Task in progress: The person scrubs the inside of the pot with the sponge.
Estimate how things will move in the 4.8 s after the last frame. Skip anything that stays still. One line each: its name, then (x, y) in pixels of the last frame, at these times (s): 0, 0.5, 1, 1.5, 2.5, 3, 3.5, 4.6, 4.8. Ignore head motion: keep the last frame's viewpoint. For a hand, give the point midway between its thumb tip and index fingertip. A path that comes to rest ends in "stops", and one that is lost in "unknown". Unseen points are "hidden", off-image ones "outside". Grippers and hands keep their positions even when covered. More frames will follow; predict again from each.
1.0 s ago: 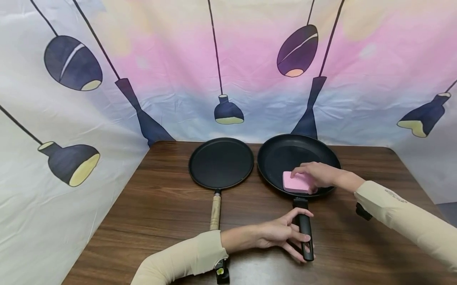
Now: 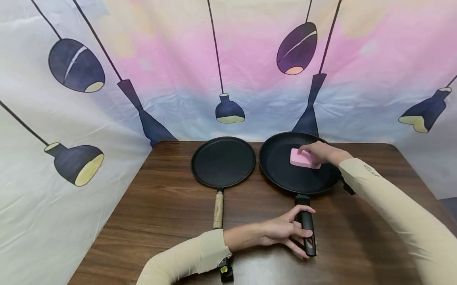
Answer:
pink sponge: (304, 158) (302, 179) (299, 159) (302, 153) (309, 157) (311, 170) (287, 177) (305, 150) (310, 152)
right hand: (300, 158) (301, 179) (296, 160) (300, 153) (307, 159) (308, 173) (282, 179) (302, 151) (308, 154)

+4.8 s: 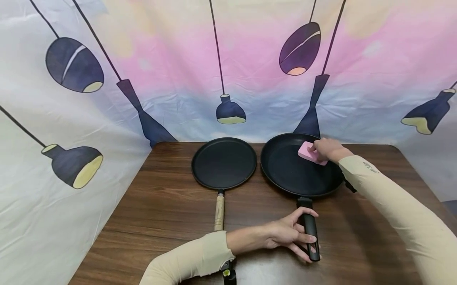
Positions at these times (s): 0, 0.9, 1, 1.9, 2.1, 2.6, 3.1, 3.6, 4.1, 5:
pink sponge: (312, 154) (295, 183) (292, 183) (319, 167) (314, 157) (288, 153) (282, 176) (301, 185) (310, 178) (354, 153)
right hand: (310, 155) (292, 186) (288, 186) (318, 172) (312, 161) (282, 156) (278, 179) (301, 188) (309, 180) (350, 155)

